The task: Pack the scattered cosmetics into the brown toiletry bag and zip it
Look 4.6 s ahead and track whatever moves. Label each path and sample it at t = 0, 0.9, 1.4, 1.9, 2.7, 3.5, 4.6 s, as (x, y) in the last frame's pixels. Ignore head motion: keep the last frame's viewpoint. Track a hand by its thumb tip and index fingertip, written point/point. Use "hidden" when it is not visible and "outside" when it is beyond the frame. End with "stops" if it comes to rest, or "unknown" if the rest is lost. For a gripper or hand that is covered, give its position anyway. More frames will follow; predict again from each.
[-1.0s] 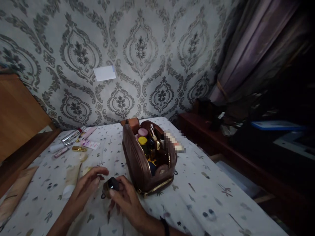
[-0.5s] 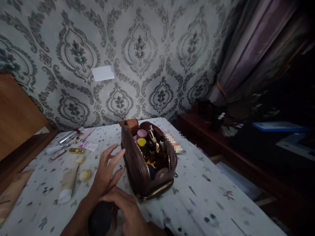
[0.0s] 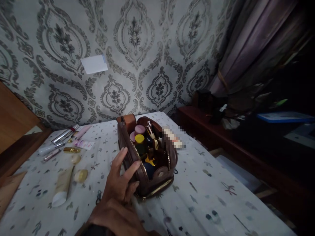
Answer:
amber jar with black lid: (96, 231) (108, 207) (128, 182) (140, 162) (147, 147) hidden hidden
left hand: (134, 179)/(139, 161) (133, 175)/(132, 158) unknown
right hand: outside/(85, 222) (102, 230)/(102, 190) (121, 196)/(129, 165) (137, 170)/(143, 149) (149, 152)/(141, 138) (145, 150)/(145, 153) (146, 152)/(147, 152)

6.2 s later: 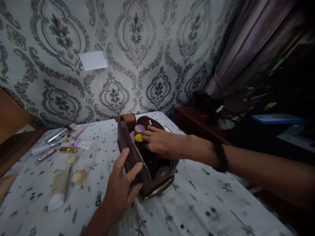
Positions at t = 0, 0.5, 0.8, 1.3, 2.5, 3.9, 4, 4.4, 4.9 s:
small cream jar with gold lid: (79, 177) (79, 177) (79, 177) (79, 177) (79, 177) (79, 177) (79, 177) (75, 180) (51, 181)
left hand: (134, 176)/(141, 165) (134, 177)/(141, 164) (134, 178)/(140, 164) (134, 178)/(141, 164) (135, 178)/(141, 164) (134, 179)/(141, 162) (139, 182)/(143, 163) (137, 181)/(141, 160) (145, 179)/(142, 158)
right hand: (150, 150)/(150, 149) (139, 141)/(143, 142) (146, 148)/(141, 146) (151, 153)/(148, 150) (146, 138)/(146, 140) (79, 182)/(74, 176) (77, 185)/(75, 173) (77, 184)/(74, 174) (52, 189)/(52, 178)

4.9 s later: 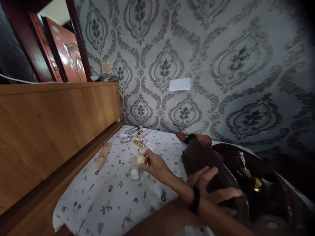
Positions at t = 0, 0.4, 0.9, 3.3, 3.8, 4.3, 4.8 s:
small cream jar with gold lid: (142, 160) (146, 162) (148, 166) (246, 187) (279, 175) (254, 185) (258, 197)
right hand: (143, 165)/(143, 158) (144, 165)/(146, 161) (145, 171)/(146, 165) (254, 189)/(235, 178) (278, 178)/(267, 165) (250, 189)/(247, 187) (253, 195)/(258, 200)

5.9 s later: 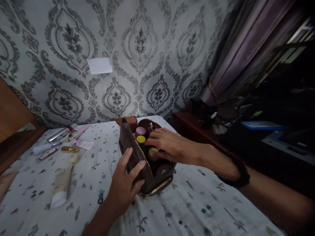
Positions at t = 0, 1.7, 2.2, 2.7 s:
left hand: (138, 175)/(144, 162) (146, 177)/(143, 155) (141, 176)/(143, 161) (139, 178)/(138, 159)
right hand: (152, 152)/(144, 149) (93, 156)/(87, 154) (77, 162)/(73, 164) (80, 159)/(74, 157)

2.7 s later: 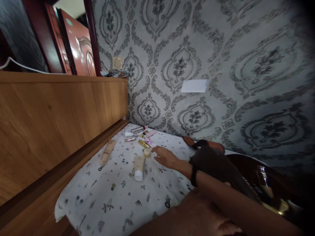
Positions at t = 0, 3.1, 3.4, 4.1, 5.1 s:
small cream jar with gold lid: (147, 152) outside outside (296, 171) (245, 176)
right hand: (157, 157)/(151, 152) outside unknown

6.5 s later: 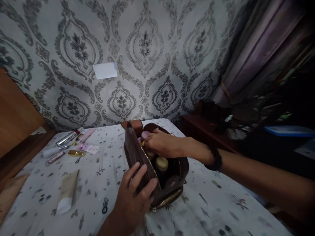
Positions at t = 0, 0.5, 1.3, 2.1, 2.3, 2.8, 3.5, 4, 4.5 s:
gold cosmetic tube: (76, 153) (76, 153) (76, 153) (76, 153) (76, 153) (76, 153) (76, 153) (69, 154) (61, 155)
left hand: (144, 189)/(154, 182) (144, 190)/(154, 182) (150, 195)/(155, 180) unknown
right hand: (150, 147)/(148, 149) (150, 146)/(144, 149) (137, 147)/(131, 143) unknown

